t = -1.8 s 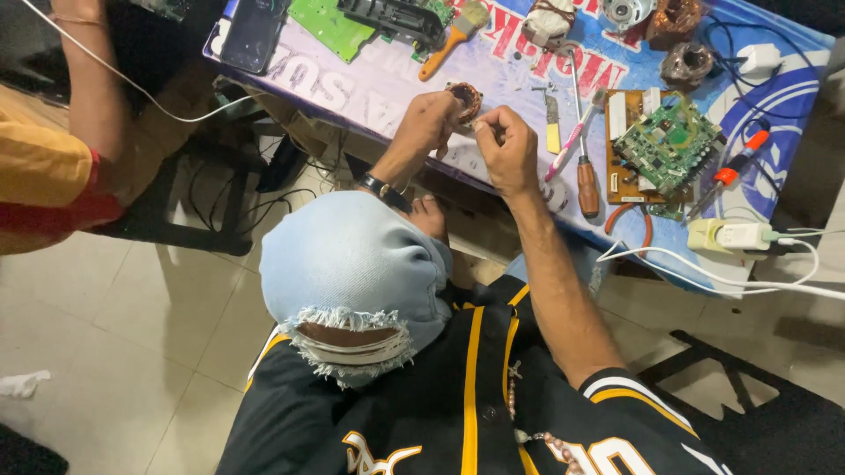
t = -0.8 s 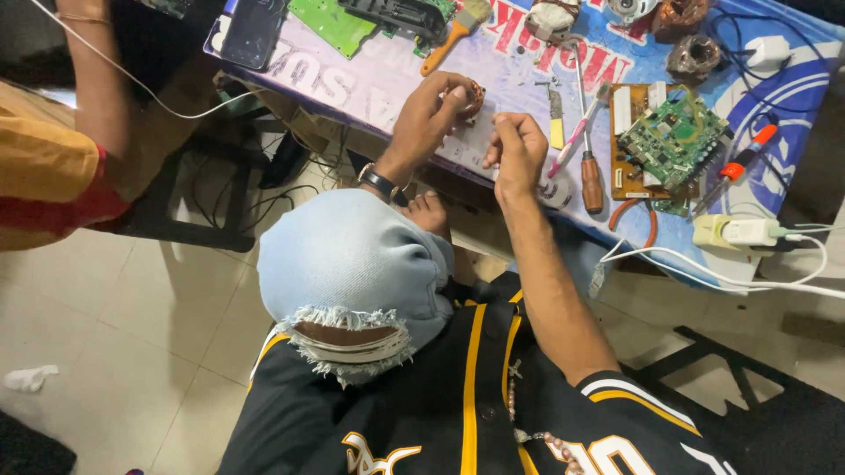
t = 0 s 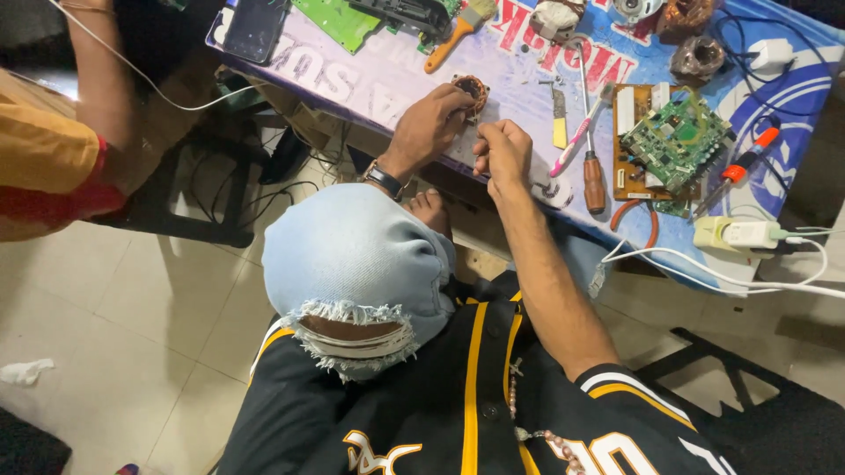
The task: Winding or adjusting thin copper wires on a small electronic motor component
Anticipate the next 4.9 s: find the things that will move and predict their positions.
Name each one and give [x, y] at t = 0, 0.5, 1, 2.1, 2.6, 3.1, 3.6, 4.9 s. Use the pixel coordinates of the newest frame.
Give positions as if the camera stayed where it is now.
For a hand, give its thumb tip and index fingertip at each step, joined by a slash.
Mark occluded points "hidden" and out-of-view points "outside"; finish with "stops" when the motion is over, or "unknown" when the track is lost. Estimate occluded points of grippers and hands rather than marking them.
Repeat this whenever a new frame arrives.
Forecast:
left hand: [464, 113]/[472, 102] [463, 111]/[473, 102] [465, 112]/[472, 103] [465, 111]/[472, 104] [463, 95]/[471, 84] [470, 95]/[474, 96] [471, 92]/[474, 94] [470, 81]/[472, 78]
right hand: [479, 128]/[482, 137] [471, 126]/[476, 135] [469, 130]/[471, 137] [471, 125]/[474, 130] [472, 112]/[484, 122] [472, 110]/[482, 119] [476, 108]/[484, 119] [485, 122]/[484, 120]

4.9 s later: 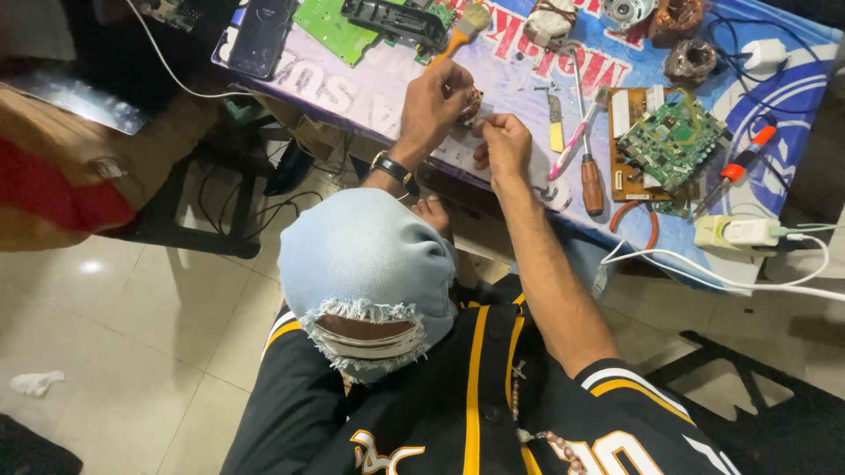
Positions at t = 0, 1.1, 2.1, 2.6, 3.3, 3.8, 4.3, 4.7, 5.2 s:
left hand: [465, 90]/[467, 86] [462, 129]/[470, 108] [467, 115]/[463, 114] stops
right hand: [481, 129]/[480, 126] [484, 105]/[471, 105] [490, 92]/[487, 111] [494, 94]/[486, 109] [483, 124]/[475, 127] [484, 121]/[481, 118] [483, 143]/[483, 141] [491, 152]/[488, 158] [517, 159]/[516, 160]

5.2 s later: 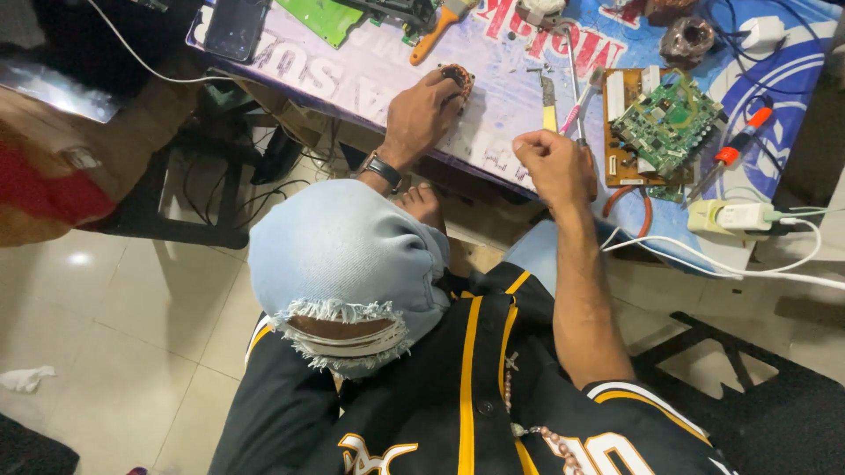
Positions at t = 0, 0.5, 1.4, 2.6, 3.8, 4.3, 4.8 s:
right hand: [515, 145]/[514, 146] [489, 139]/[490, 119] [492, 94]/[488, 90] [481, 98]/[482, 87] [474, 95]/[475, 85] [469, 97]/[471, 87] [466, 97]/[470, 85]

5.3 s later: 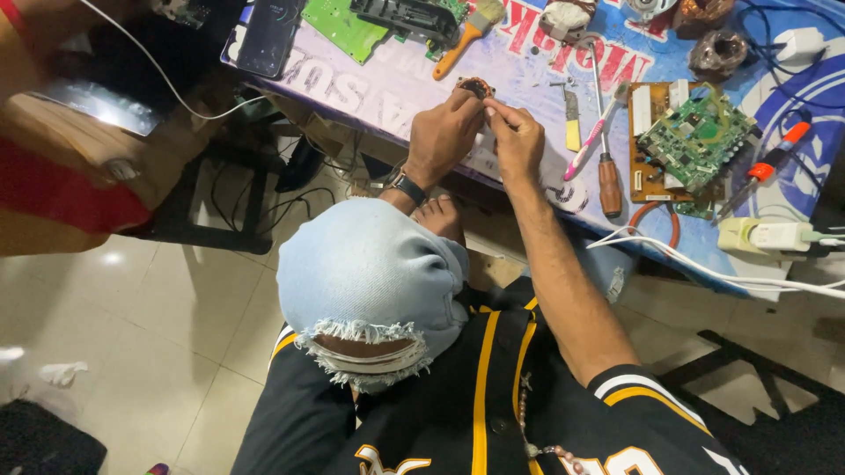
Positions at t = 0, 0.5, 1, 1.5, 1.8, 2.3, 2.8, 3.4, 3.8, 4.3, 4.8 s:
left hand: [482, 113]/[478, 114] [485, 116]/[479, 111] [490, 127]/[482, 132] [481, 114]/[481, 96] [483, 112]/[483, 103] [482, 113]/[482, 109] [483, 111]/[480, 103] [484, 112]/[480, 108] [481, 112]/[477, 113] stops
right hand: [488, 112]/[489, 99] [490, 109]/[488, 101] [492, 132]/[489, 114] [508, 108]/[500, 111] [514, 101]/[510, 108] [501, 120]/[496, 118] [499, 134]/[507, 147] [504, 138]/[501, 145] [501, 90]/[501, 97] [500, 124]/[503, 131] [488, 73]/[492, 75]

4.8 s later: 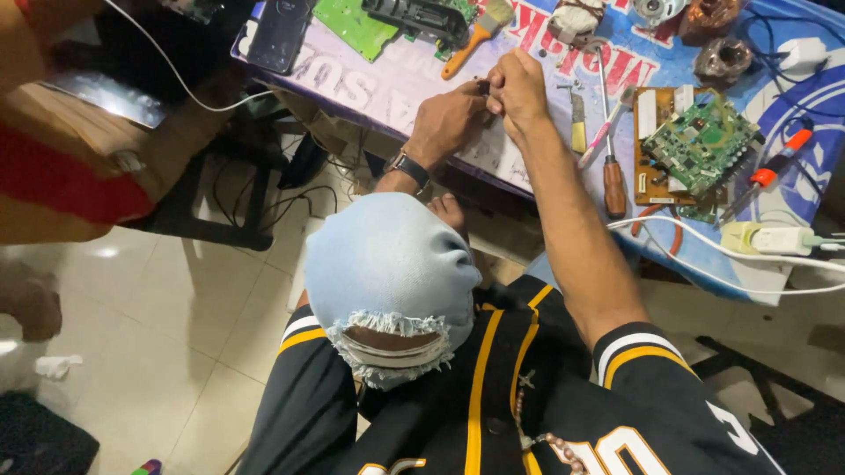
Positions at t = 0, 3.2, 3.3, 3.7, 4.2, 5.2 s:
small copper-wound motor stator: [482, 90] [507, 111] [487, 94] stops
left hand: [491, 109]/[486, 117] [506, 126]/[506, 120] [501, 124]/[502, 117] [497, 119]/[498, 101] [506, 115]/[501, 103] [499, 108]/[491, 113]

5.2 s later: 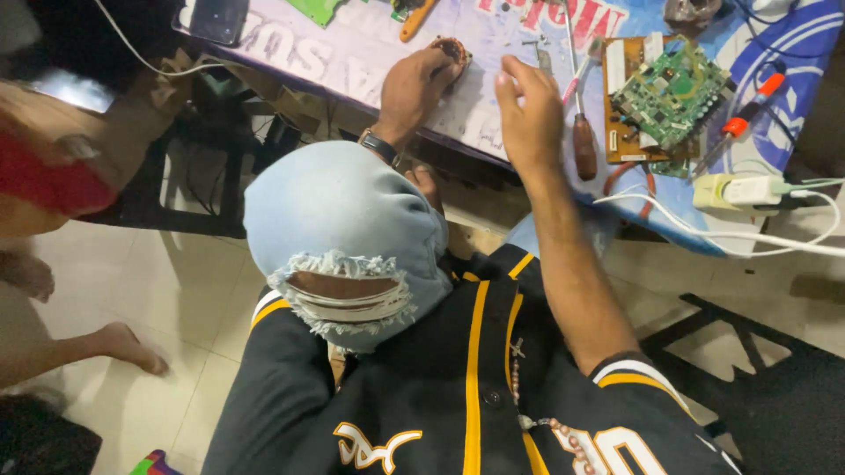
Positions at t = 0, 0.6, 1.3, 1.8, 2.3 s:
left hand: [460, 68]/[453, 74] [457, 77]/[458, 68] [456, 75]/[461, 73] [453, 88]/[462, 56] [446, 81]/[455, 59]
right hand: [502, 76]/[505, 55] [481, 56]/[474, 55] [465, 98]/[461, 101] [498, 75]/[487, 69] [490, 88]/[481, 75]

